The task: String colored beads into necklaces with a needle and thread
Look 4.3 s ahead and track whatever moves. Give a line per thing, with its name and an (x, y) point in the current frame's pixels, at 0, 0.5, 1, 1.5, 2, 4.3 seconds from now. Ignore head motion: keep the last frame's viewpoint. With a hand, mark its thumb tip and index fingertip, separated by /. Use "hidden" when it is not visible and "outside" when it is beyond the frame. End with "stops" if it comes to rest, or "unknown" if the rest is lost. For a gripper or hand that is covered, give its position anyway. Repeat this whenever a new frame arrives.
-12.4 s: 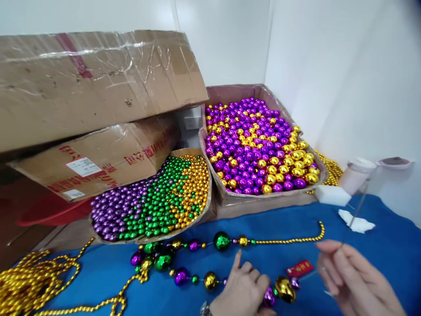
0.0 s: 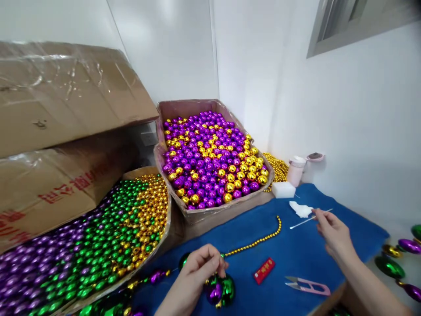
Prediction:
purple, green and gold bead necklace: (210, 283) (219, 270) (215, 261) (207, 277) outside (220, 311)
long beading needle: (316, 217) (325, 245) stops
left hand: (221, 254)/(221, 270) (214, 222)/(215, 231) (210, 228)/(212, 235) (195, 238)/(197, 247) (218, 261)/(216, 272) (232, 260)/(229, 262)
right hand: (314, 210)/(312, 213) (313, 218)/(317, 216) (275, 218)/(272, 212) (271, 214)/(268, 215) (213, 264)/(185, 245) (182, 292)/(177, 283)

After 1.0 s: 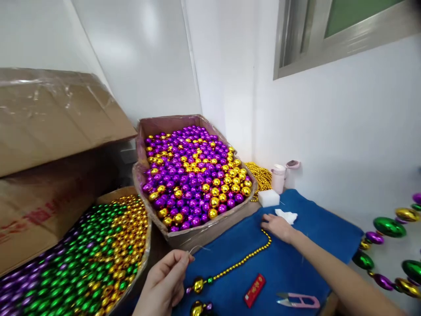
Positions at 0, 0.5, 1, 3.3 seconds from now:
purple, green and gold bead necklace: (201, 291) (191, 313) outside outside
left hand: (190, 254)/(193, 263) (173, 269)/(176, 280) (198, 294)/(197, 308) (213, 290)/(212, 293)
right hand: (263, 229)/(260, 224) (259, 227)/(256, 228) (191, 299)/(160, 281) outside

